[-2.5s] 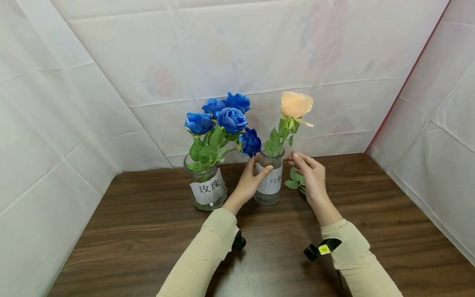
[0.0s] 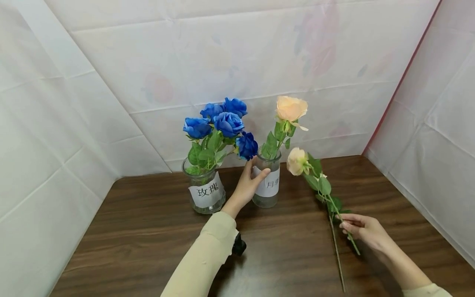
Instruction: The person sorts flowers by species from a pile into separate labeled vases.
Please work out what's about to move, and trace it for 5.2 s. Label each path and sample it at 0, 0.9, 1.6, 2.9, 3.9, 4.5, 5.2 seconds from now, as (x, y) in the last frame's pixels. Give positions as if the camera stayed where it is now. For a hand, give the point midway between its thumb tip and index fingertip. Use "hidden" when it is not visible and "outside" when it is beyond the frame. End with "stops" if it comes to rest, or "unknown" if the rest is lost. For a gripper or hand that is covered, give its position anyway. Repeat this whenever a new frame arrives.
peach rose with side bud: (321, 186) (340, 135) (346, 108) (311, 105) (305, 120) stops
right hand: (336, 222) (313, 175) (302, 138) (277, 134) (275, 146) (281, 153) (307, 185)

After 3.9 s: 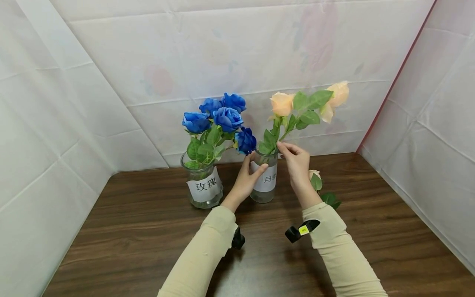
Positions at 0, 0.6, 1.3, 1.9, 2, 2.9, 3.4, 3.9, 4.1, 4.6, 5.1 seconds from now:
peach rose with single bloom: (327, 199) (327, 199) (327, 199) (327, 199) (327, 199) (320, 206) (328, 180) (349, 141) (359, 122) (345, 107) (308, 121)
right hand: (273, 142) (279, 149) (304, 181) (326, 212) (326, 215) (319, 220) (321, 198) (325, 159) (324, 139) (308, 126) (278, 140)

